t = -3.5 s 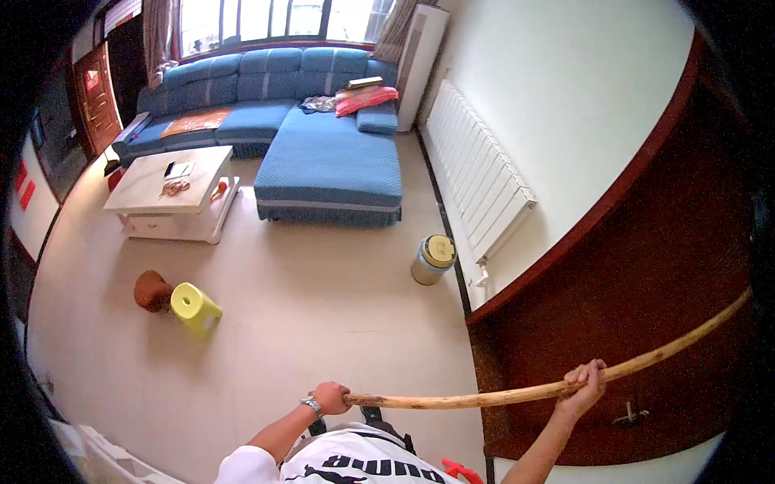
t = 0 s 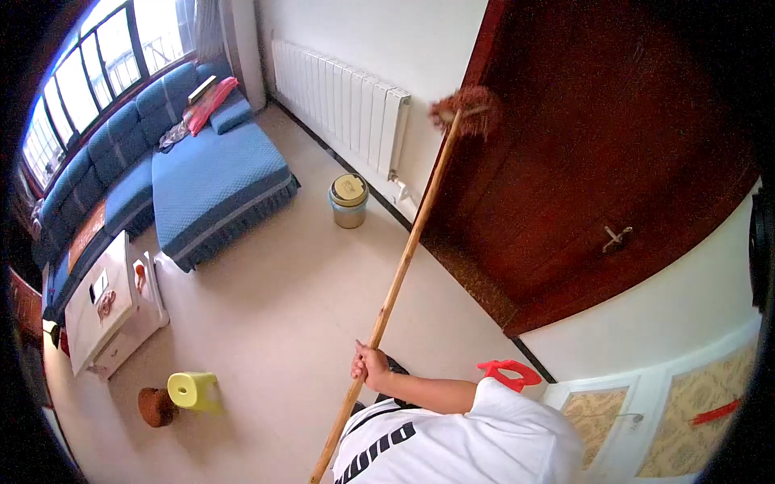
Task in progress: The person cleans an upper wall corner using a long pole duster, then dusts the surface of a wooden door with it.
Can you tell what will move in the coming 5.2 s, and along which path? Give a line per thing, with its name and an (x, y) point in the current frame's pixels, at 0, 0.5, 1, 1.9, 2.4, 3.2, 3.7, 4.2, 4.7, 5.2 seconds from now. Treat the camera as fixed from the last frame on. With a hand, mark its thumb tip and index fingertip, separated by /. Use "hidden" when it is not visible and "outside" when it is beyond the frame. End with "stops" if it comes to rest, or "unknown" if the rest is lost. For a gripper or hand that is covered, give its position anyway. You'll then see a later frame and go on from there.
long wooden pole duster: hidden hidden hidden (385, 278) (391, 298) (404, 371) (419, 385) (424, 368) (411, 397) (411, 398)

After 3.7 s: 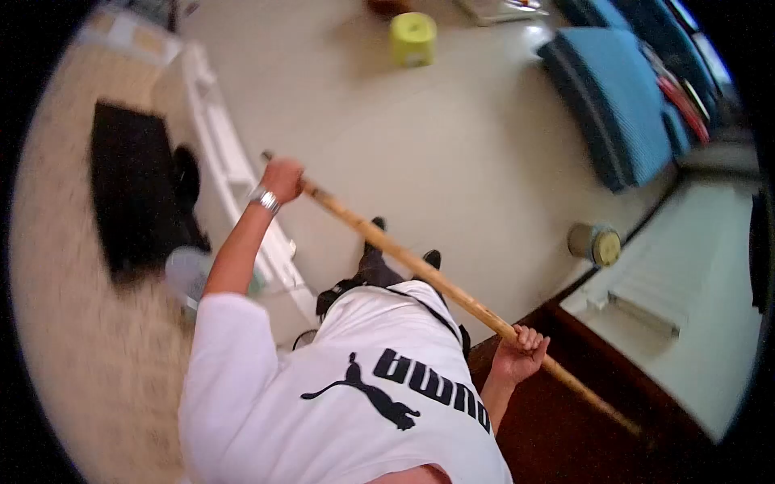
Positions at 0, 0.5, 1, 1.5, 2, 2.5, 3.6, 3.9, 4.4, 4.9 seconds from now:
long wooden pole duster: (494, 322) (516, 332) (480, 309) (481, 310) (492, 282) (480, 294) (475, 294) (474, 294) (452, 307) (480, 302)
left hand: (294, 184)/(293, 182) (311, 176)/(309, 173) (322, 163)/(318, 163) (320, 167)/(320, 166) (342, 130)/(340, 133) (331, 164)/(327, 161) (271, 191)/(268, 189) (269, 195)/(265, 194) (260, 205)/(257, 201) (282, 202)/(280, 196)
right hand: (550, 338)/(537, 348) (561, 338)/(551, 345) (549, 337)/(539, 344) (550, 330)/(540, 337) (551, 311)/(543, 316) (549, 326)/(536, 336) (547, 293)/(540, 314) (552, 291)/(544, 313) (553, 302)/(542, 327) (566, 301)/(554, 322)

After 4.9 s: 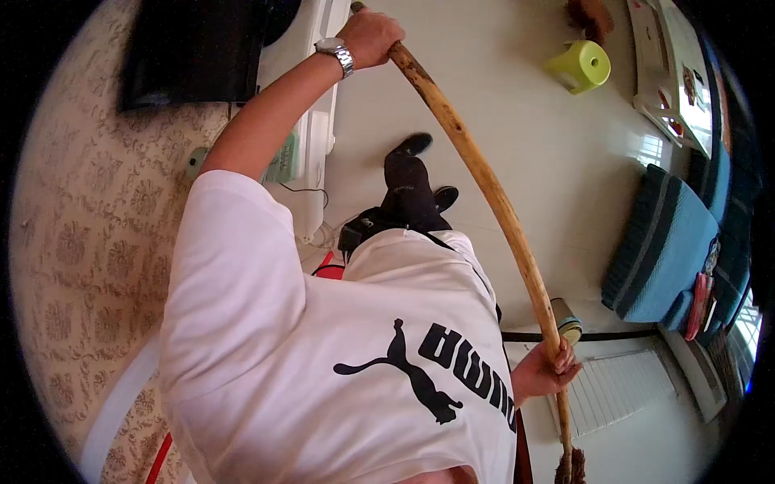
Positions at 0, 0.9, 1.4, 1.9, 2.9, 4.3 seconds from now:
long wooden pole duster: (547, 324) (543, 311) (556, 341) (582, 366) (591, 395) (580, 423)
left hand: (384, 48)/(390, 40) (390, 28)/(386, 25) (376, 39)/(381, 33) (337, 182)/(327, 174) (356, 208)/(344, 202) (346, 178)/(336, 183)
right hand: (584, 364)/(563, 374) (580, 365)/(559, 375) (591, 423)/(577, 420) (600, 483)/(584, 472) (599, 479)/(583, 474) (584, 483)/(569, 473)

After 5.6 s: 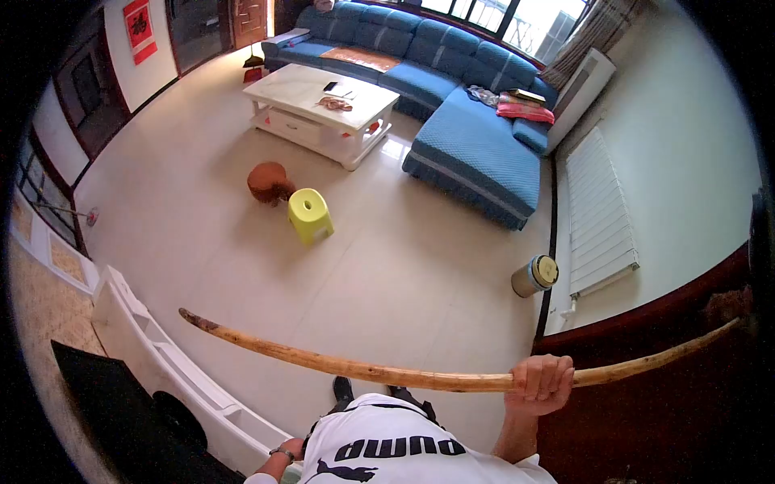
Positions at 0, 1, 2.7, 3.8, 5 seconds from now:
long wooden pole duster: (499, 382) (495, 393) hidden (654, 278) (592, 304)
right hand: (574, 368)/(557, 386) (570, 383)/(549, 401) unknown

